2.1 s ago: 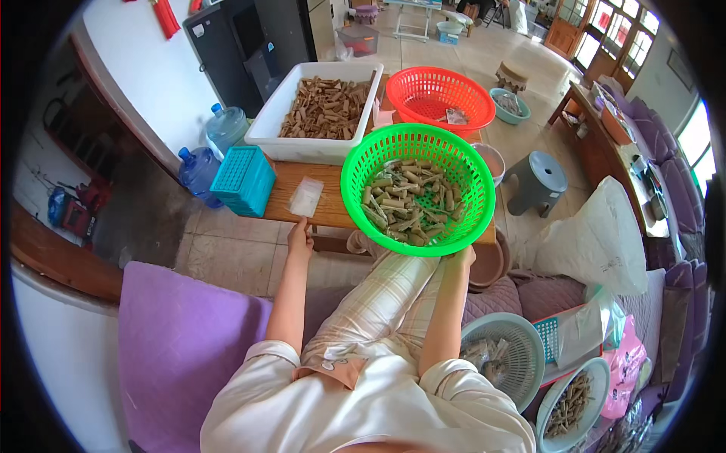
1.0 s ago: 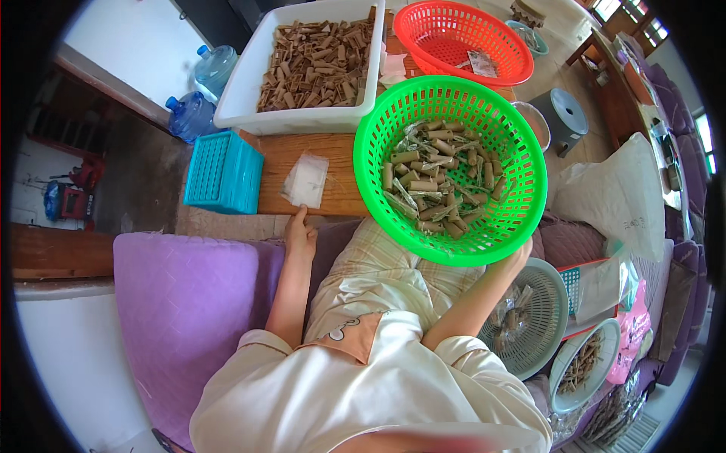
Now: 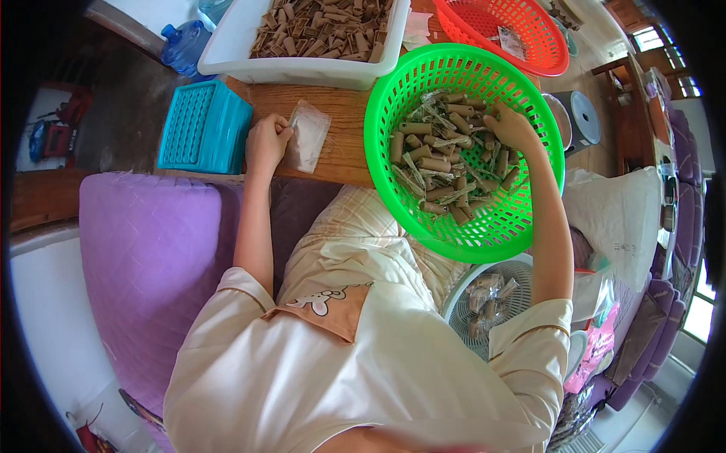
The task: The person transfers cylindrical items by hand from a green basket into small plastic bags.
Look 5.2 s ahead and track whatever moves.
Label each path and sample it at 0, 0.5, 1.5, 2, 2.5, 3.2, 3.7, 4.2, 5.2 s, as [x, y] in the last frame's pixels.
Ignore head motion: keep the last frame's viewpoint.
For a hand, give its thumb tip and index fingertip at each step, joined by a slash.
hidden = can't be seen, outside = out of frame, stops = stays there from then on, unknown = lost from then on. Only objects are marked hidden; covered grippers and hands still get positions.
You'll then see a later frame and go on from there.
small clear plastic bag: [306, 134] [305, 125] [466, 162] [455, 140] [465, 161] [472, 169] [487, 177] [475, 192] [476, 191]
brown cylinder with string: [492, 114] [533, 107] [474, 146] [548, 150] [517, 159] [505, 168] [510, 179] [479, 190] [473, 202]
left hand: [289, 133]/[284, 125] [270, 139]/[284, 119] [458, 154]/[453, 146] [442, 144]/[429, 128] [462, 169]/[451, 133] [484, 192]/[477, 142] [476, 201]/[477, 147] [472, 210]/[482, 165] [481, 194]/[486, 146]
right hand: [487, 117]/[493, 108] [541, 118]/[539, 97] [483, 164]/[471, 137] [551, 166]/[559, 141] [519, 174]/[533, 159] [516, 181]/[523, 166] [520, 197]/[525, 180] [499, 199]/[500, 177] [487, 189]/[480, 172]

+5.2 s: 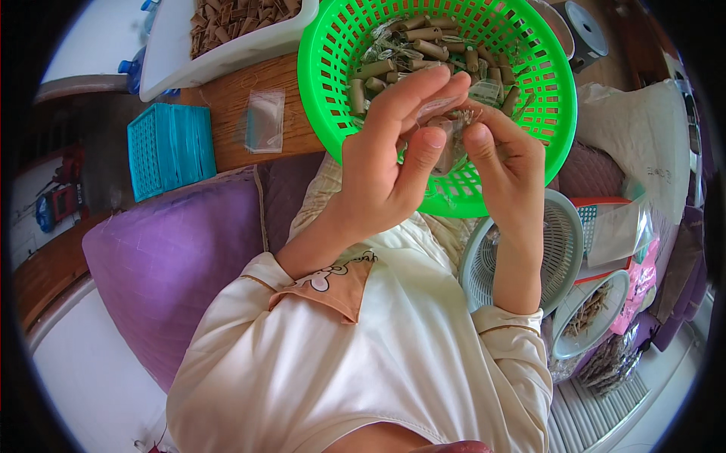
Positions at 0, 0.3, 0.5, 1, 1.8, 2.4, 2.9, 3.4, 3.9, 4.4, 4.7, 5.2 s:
small clear plastic bag: [448, 130] [445, 122] [452, 106] [430, 133] [458, 168] [599, 251] hidden hidden hidden hidden hidden hidden
brown cylinder with string: [444, 147] hidden hidden hidden [445, 181] [592, 251] hidden hidden hidden hidden hidden hidden
small clear plastic bag: hidden hidden hidden hidden [267, 124] [267, 124] [267, 124] [256, 121] [211, 128] [394, 123] [389, 111] [409, 106]
brown cylinder with string: hidden hidden hidden hidden hidden hidden hidden [480, 55] [528, 30] [457, 48] [424, 95] [443, 96]
left hand: [446, 136]/[434, 67] [452, 144]/[474, 118] [439, 130]/[460, 115] [410, 106]/[414, 103] [441, 134]/[428, 134] [304, 124]/[316, 118] [246, 111]/[227, 97] [257, 122]/[243, 117] [227, 134]/[249, 82] [438, 148]/[433, 118] [403, 121]/[389, 102] [427, 140]/[409, 118]
right hand: [463, 126]/[452, 103] [455, 126]/[444, 108] [451, 130]/[444, 104] [439, 155]/[430, 136] [483, 150]/[463, 132] [627, 258]/[609, 262] [544, 139]/[541, 122] [476, 46]/[491, 38] [547, 45]/[534, 33] [499, 60]/[455, 36] [447, 111]/[429, 78] [454, 107]/[446, 82]

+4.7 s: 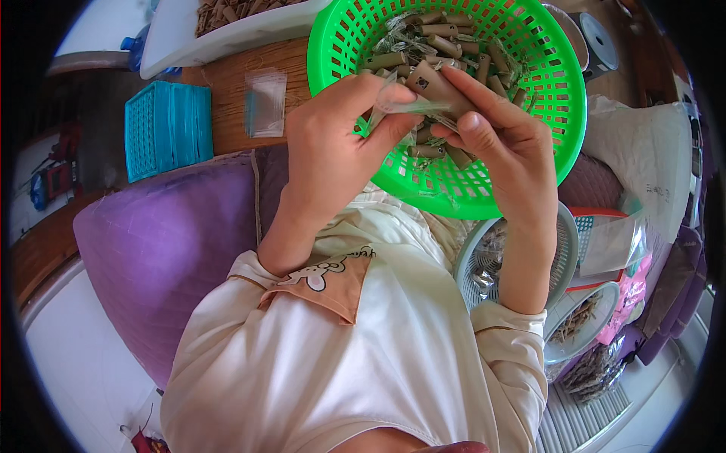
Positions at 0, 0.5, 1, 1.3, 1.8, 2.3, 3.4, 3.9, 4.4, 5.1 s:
small clear plastic bag: [403, 104] [423, 101] [434, 112] [434, 112] [437, 120] [423, 124] [451, 149] [457, 136] [470, 137] [443, 172]
brown cylinder with string: [440, 92] [456, 94] [498, 115] [497, 106] [522, 111] [464, 113] [428, 134] [447, 136] [461, 149] [464, 158]
left hand: [415, 116]/[403, 95] [437, 138]/[420, 113] [448, 151]/[426, 139] [447, 143]/[425, 133] [431, 124]/[416, 102] [442, 151]/[428, 105] [452, 151]/[453, 109] [459, 149]/[462, 112] [469, 156]/[458, 105] [436, 122]/[438, 119]
right hand: [464, 110]/[446, 75] [468, 107]/[460, 80] [512, 136]/[505, 91] [494, 125]/[511, 93] [506, 129]/[540, 107] [469, 136]/[493, 108] [446, 175]/[457, 125] [445, 168]/[466, 134] [493, 135]/[473, 110] [443, 167]/[448, 145]

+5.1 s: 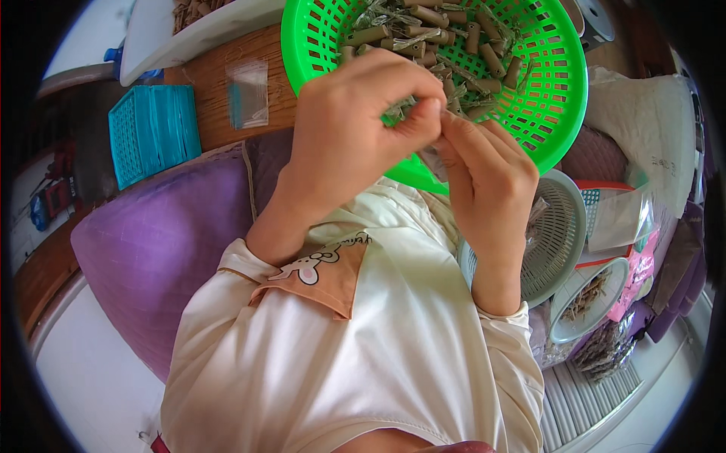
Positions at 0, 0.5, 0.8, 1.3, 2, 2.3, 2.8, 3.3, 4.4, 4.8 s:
small clear plastic bag: [437, 147] [476, 144] [478, 142] [485, 202] hidden hidden hidden hidden hidden hidden
brown cylinder with string: [457, 130] [460, 139] [460, 146] [480, 204] hidden hidden hidden hidden hidden hidden
small clear plastic bag: hidden hidden [245, 102] [245, 102] [245, 102] [246, 91] [245, 79] [251, 88] [258, 47] [425, 40]
left hand: [423, 93]/[425, 89] [453, 108]/[443, 98] [438, 79]/[437, 97] [431, 124]/[441, 124] [257, 107]/[258, 68] [239, 96]/[220, 85] [242, 91]/[228, 87] [229, 82]/[227, 78] [248, 58]/[244, 55] [391, 138]/[396, 45]
right hand: [436, 142]/[439, 117] [535, 120]/[491, 91] [527, 119]/[481, 90] [552, 149]/[519, 179] [524, 114]/[515, 89] [425, 23]/[416, 11] [463, 37]/[458, 32] [439, 15]/[440, 4] unknown

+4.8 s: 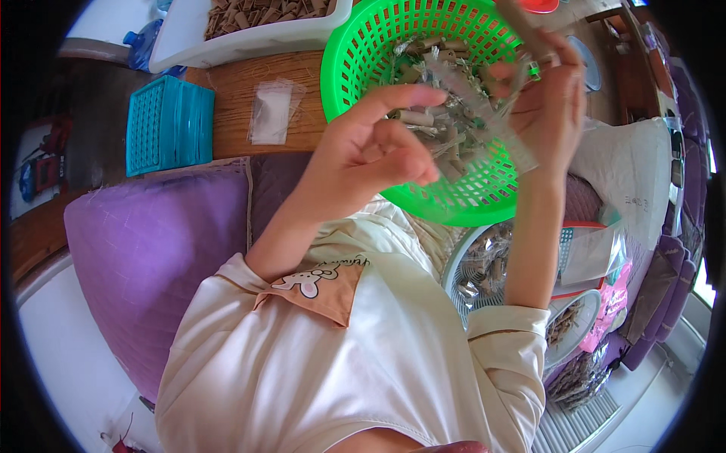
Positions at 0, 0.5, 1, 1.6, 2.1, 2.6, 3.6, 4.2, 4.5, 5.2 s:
small clear plastic bag: [465, 108] [441, 163] [409, 142] [430, 110] [443, 133] [454, 144] [447, 149] [473, 153] [468, 151] [475, 152]
brown cylinder with string: [522, 27] [436, 76] [432, 108] [512, 114] [491, 112] [504, 130] [422, 140] [446, 159] [447, 163] [456, 149]
left hand: [424, 167]/[432, 99] [448, 155]/[443, 126] [397, 117]/[390, 102] [412, 117]/[409, 101] [427, 135]/[423, 106] [436, 146]/[436, 117] [452, 155]/[449, 124] [462, 161]/[457, 129] [466, 165]/[454, 125] [469, 157]/[458, 117]
right hand: [575, 69]/[541, 31] [454, 104]/[472, 71] [451, 126]/[444, 94] [514, 139]/[533, 114] [505, 132]/[516, 113] [519, 145]/[524, 121] [440, 178]/[457, 130] [488, 178]/[514, 157] [480, 179]/[500, 162] [451, 173]/[473, 133]

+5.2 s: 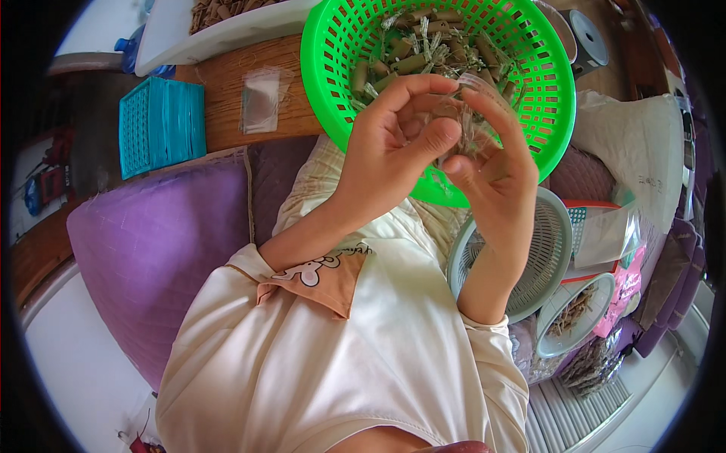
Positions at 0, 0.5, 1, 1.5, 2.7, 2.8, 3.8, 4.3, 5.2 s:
small clear plastic bag: [467, 122] [453, 122] [479, 102] [470, 98] [454, 146] [453, 149] [449, 120] [437, 121] [455, 137]
brown cylinder with string: [448, 122] [436, 147] [465, 121] [451, 116] [445, 168] [444, 171] [441, 141] [437, 142] [443, 150]
left hand: [464, 130]/[449, 86] [442, 90]/[434, 87] [477, 156]/[468, 125] [486, 145]/[462, 111] [461, 146]/[452, 127] [461, 149]/[452, 128] [308, 31]/[327, 24] [446, 104]/[439, 77] [440, 103]/[436, 105]
right hand: [444, 149]/[467, 103] [438, 151]/[458, 109] [491, 123]/[505, 110] [483, 128]/[540, 79] [475, 126]/[469, 101] [473, 127]/[465, 104] [467, 126]/[463, 101] [458, 124]/[450, 109] [485, 126]/[477, 106]

